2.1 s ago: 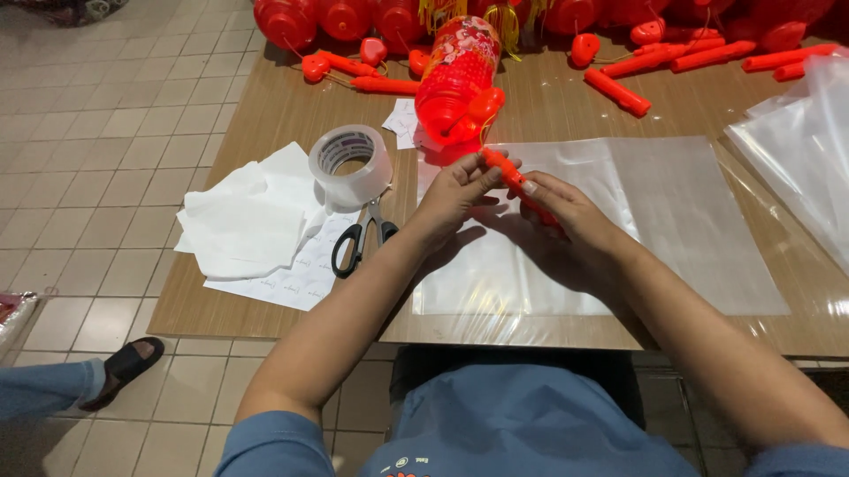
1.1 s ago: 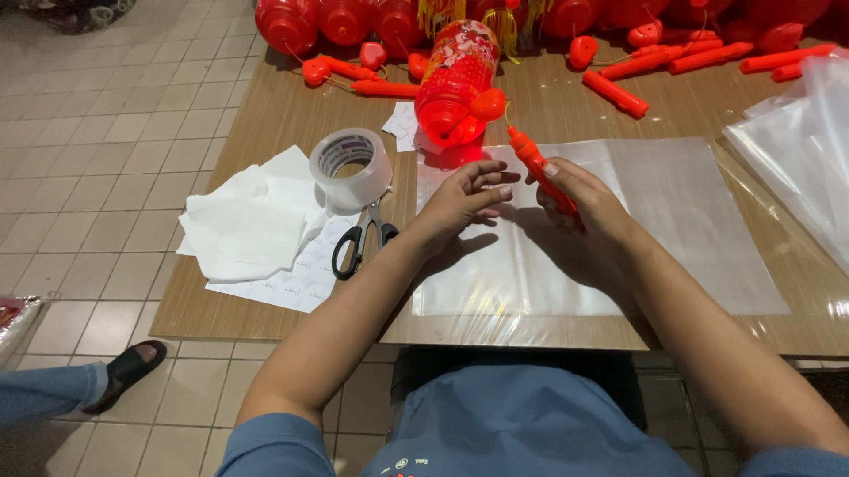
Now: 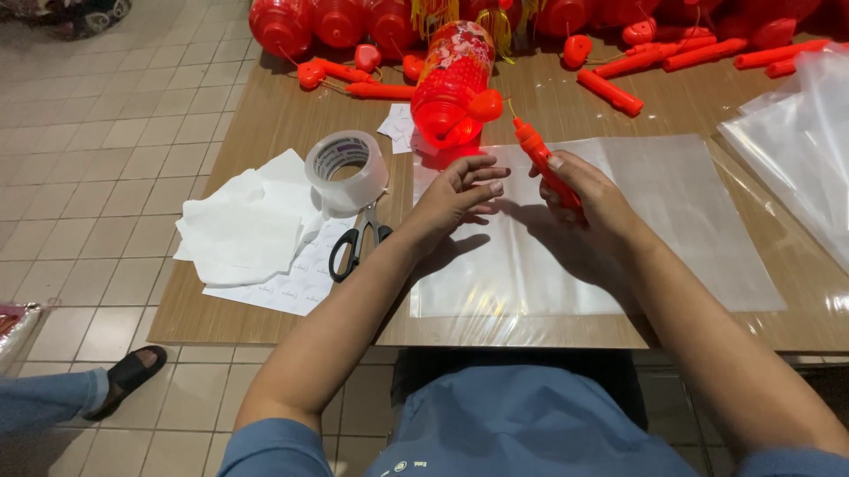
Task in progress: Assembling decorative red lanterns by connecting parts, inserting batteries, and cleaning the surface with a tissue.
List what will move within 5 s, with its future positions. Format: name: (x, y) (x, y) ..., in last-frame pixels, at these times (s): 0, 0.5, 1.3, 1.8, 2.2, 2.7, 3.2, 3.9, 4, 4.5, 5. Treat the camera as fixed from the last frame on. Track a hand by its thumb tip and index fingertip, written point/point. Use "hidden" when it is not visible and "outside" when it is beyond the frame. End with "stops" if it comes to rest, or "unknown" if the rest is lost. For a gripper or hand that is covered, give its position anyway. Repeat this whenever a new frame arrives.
red tube lantern handle: (554, 179) (552, 180) (517, 200) (523, 204) (522, 204) (526, 215) (520, 202) (519, 214) (519, 202) (511, 194) (512, 199)
red handle cap on a cord: (524, 131) (522, 136) (481, 175) (488, 177) (487, 176) (484, 174) (481, 172) (480, 171) (480, 169) (468, 161) (472, 161)
left hand: (502, 187)/(493, 161) (501, 183)/(495, 159) (501, 171)/(502, 166) (509, 181)/(510, 168) (507, 178)/(507, 164) (503, 179)/(514, 163) (504, 171)/(508, 170) (495, 173)/(503, 167) (497, 170)/(502, 165) (483, 159)/(489, 156) (482, 164)/(490, 155)
right hand: (553, 162)/(537, 175) (547, 162)/(530, 171) (506, 207)/(491, 202) (510, 190)/(515, 214) (508, 190)/(510, 212) (512, 207)/(505, 215) (507, 200)/(509, 219) (509, 207)/(516, 232) (500, 208)/(503, 211) (505, 204)/(512, 210) (506, 205)/(511, 219)

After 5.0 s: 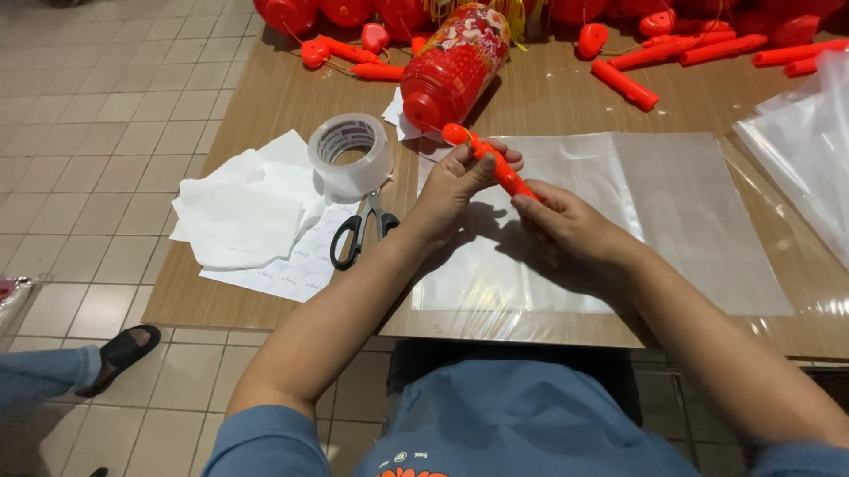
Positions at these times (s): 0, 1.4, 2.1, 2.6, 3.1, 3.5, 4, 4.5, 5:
red lantern with printed picture and heart charm: (455, 68) (457, 66) (456, 65) (462, 69) (478, 75) stops
red tube lantern handle: (523, 192) (523, 208) (521, 202) (577, 149) (539, 198) (553, 159) (570, 156) (571, 155) (592, 143)
red handle cap on a cord: (484, 151) (486, 150) (480, 141) (499, 189) (462, 245) stops
pair of blue and white batteries: hidden hidden hidden hidden hidden hidden (515, 188) (493, 182) (499, 195)
left hand: (494, 154)/(502, 146) (499, 148)/(506, 145) (491, 145)/(496, 139) (512, 208)/(508, 191) (510, 165)/(509, 148) (508, 161)/(508, 164) (513, 184)/(522, 185) (494, 173)/(507, 180) (498, 180)/(509, 183)
right hand: (516, 198)/(520, 213) (518, 185)/(501, 204) (500, 219)/(513, 208) (563, 152)/(569, 139) (530, 195)/(523, 195) (567, 156)/(574, 144) (589, 134)/(583, 141) (587, 134)/(583, 146) (613, 121)/(613, 134)

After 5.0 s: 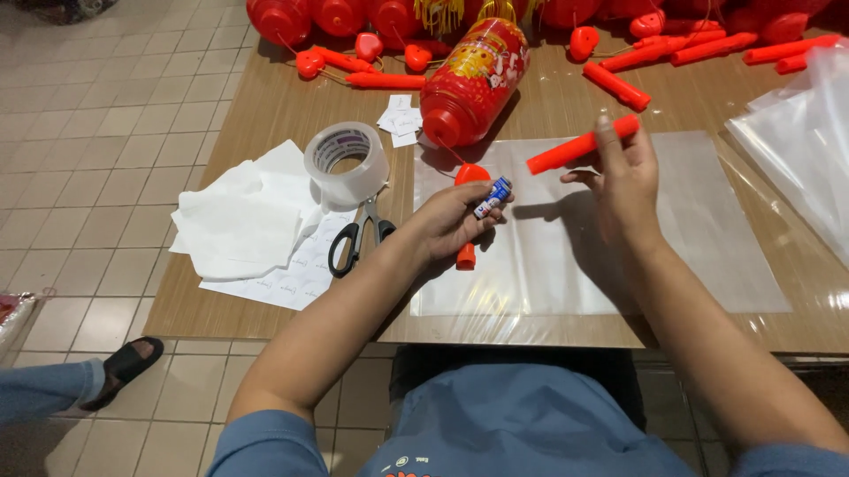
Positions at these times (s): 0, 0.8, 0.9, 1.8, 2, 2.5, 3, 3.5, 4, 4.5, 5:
red lantern with printed picture and heart charm: (474, 82) (474, 82) (474, 82) (474, 82) (474, 82) (474, 82) (474, 82) (474, 82) (445, 74) (449, 75) (453, 75)
red tube lantern handle: (584, 144) (547, 196) (582, 165) (581, 100) (580, 107) (594, 83) (580, 138) (548, 137) (528, 171) (523, 175) (525, 180)
red handle cap on a cord: (466, 257) (466, 257) (466, 257) (466, 257) (466, 257) (466, 257) (452, 247) (478, 178) (469, 171) (466, 179) (468, 185)
pair of blue and white batteries: (492, 199) (506, 195) (537, 157) (550, 118) (550, 120) (557, 118) stops
left hand: (492, 183)/(503, 186) (512, 187)/(518, 175) (493, 173)/(495, 167) (484, 166)/(494, 175) (483, 165)/(493, 172) (474, 159)/(487, 165) (428, 235)/(470, 249) (478, 196)/(485, 185) (472, 181)/(477, 168) (474, 186)/(475, 182) (473, 192)/(471, 192)
right hand: (604, 123)/(604, 135) (515, 174)/(525, 177) (551, 140)/(563, 145) (560, 112)/(584, 111) (564, 120)/(574, 107) (573, 86)/(577, 91) (610, 84)/(594, 131) (549, 169)/(553, 134) (527, 185)/(522, 159) (522, 189)/(517, 162) (523, 194)/(518, 171)

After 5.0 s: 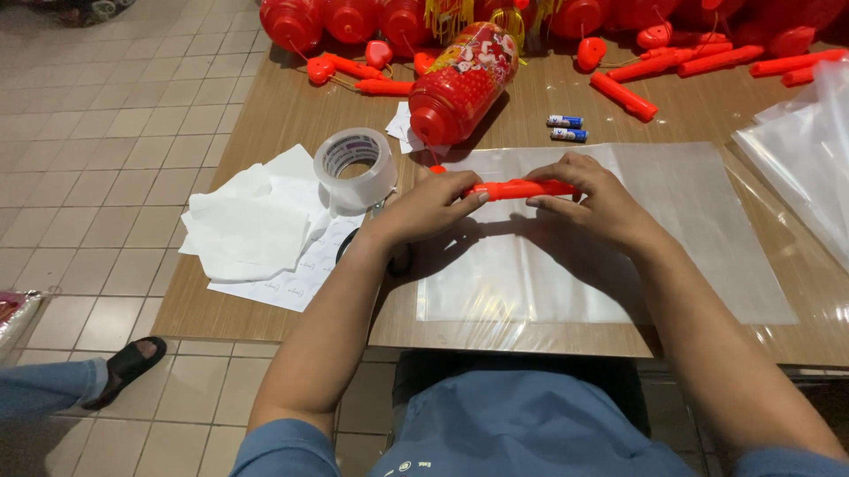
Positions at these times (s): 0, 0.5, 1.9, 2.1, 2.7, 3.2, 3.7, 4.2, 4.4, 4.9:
red lantern with printed picture and heart charm: (463, 83) (455, 81) (453, 79) (455, 80) (456, 81) (452, 79) (457, 79) (484, 90) (487, 87) (481, 89)
red tube lantern handle: (533, 188) (532, 192) (531, 201) (526, 203) (530, 205) (527, 204) (537, 206) (547, 213) (587, 201) (558, 273)
red handle cap on a cord: (478, 192) (478, 194) (478, 195) (479, 192) (482, 190) (482, 191) (492, 187) (516, 197) (543, 161) (509, 240)
left hand: (481, 199)/(480, 199) (486, 196)/(483, 193) (490, 198)/(482, 195) (492, 204)/(487, 187) (497, 200)/(488, 187) (495, 195)/(486, 188) (507, 204)/(503, 181) (522, 211)/(522, 181) (445, 140)/(438, 102) (226, 226)/(222, 221)
right hand: (531, 202)/(527, 179) (532, 206)/(526, 186) (534, 208)/(520, 202) (536, 200)/(529, 222) (539, 199)/(524, 224) (540, 200)/(522, 216) (542, 211)/(527, 226) (544, 208)/(531, 228) (566, 179)/(546, 190) (526, 262)/(539, 267)

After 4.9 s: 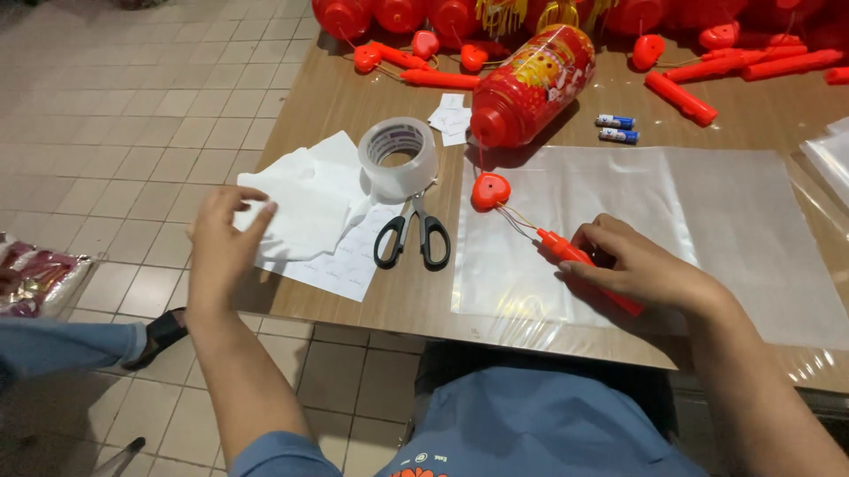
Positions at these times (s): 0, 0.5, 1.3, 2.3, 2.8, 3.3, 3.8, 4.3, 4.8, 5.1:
red lantern with printed picture and heart charm: (533, 86) (533, 86) (533, 86) (533, 86) (533, 86) (529, 81) (534, 82) (523, 76) (546, 87) (582, 95)
red tube lantern handle: (600, 278) (607, 270) (609, 272) (610, 231) (615, 246) (554, 230) (574, 196) (576, 207) (595, 194) (597, 197)
red handle cap on a cord: (552, 241) (559, 234) (561, 236) hidden hidden hidden (563, 139) (558, 143) (617, 174) (626, 173)
white tissue: (299, 209) (303, 208) (340, 121) (542, 170) (563, 168) (562, 166) (541, 167) (559, 196) (568, 212) (571, 231)
left hand: (275, 207)/(272, 202) (321, 201)/(327, 185) (303, 59)/(303, 64) (596, 217)/(582, 202) (579, 215)/(579, 203) (562, 173)/(572, 179) (526, 157)/(528, 176) (577, 196)/(565, 178) (587, 217)/(573, 211) (595, 225)/(578, 225)
right hand: (567, 264)/(579, 271) (577, 249)/(579, 248) (575, 258)/(579, 252) (594, 237)/(613, 215) (597, 215)/(586, 217) (561, 227)/(551, 190) (561, 200)/(549, 191) (577, 177)/(561, 173) (596, 173)/(587, 183) (605, 164)/(597, 174)

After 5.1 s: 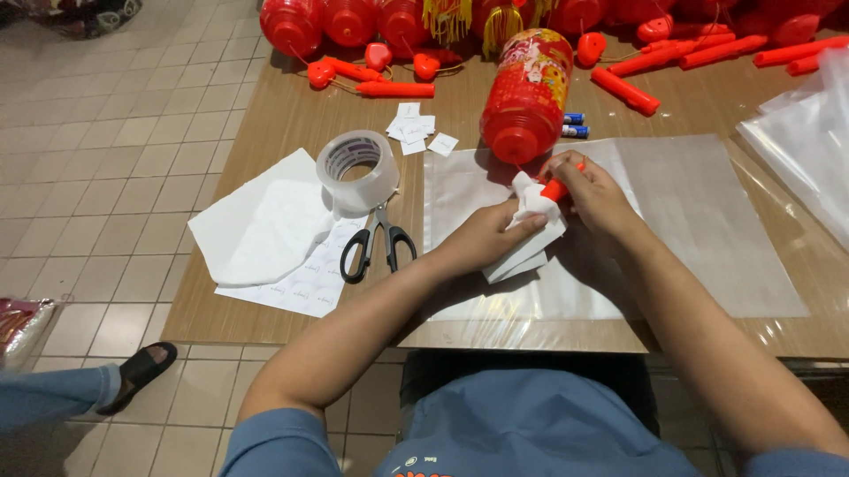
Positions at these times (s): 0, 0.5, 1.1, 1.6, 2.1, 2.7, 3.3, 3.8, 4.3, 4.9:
red lantern with printed picture and heart charm: (527, 95) (525, 94) (518, 93) (480, 104) (483, 107) (497, 109) (504, 109) (496, 109) (502, 119) (536, 124)
red tube lantern handle: (552, 192) (570, 185) (583, 245) (596, 264) (604, 283) (608, 268) (602, 289) (617, 294) (646, 294) (714, 270)
red handle cap on a cord: (577, 167) (597, 165) (549, 196) (551, 228) (561, 249) (592, 222) (584, 236) (595, 245) (621, 242) hidden
white tissue: (528, 228) (536, 216) (427, 72) (525, 191) (517, 153) (530, 142) (531, 151) (548, 157) (406, 78) (417, 85)
left hand: (550, 220)/(537, 221) (540, 212)/(531, 219) (423, 141)/(418, 107) (524, 216)/(507, 226) (474, 156)/(497, 171) (486, 189)/(515, 160) (513, 182)/(518, 164) (517, 191)/(527, 178) (368, 116)/(392, 105) (370, 116)/(396, 112)
right hand: (556, 160)/(550, 170) (592, 151)/(580, 159) (541, 169)/(531, 174) (533, 214)/(530, 230) (540, 242)/(529, 246) (550, 178)/(539, 184) (525, 197)/(520, 196) (539, 192)/(530, 190) (567, 208)/(557, 207) (622, 220)/(611, 224)

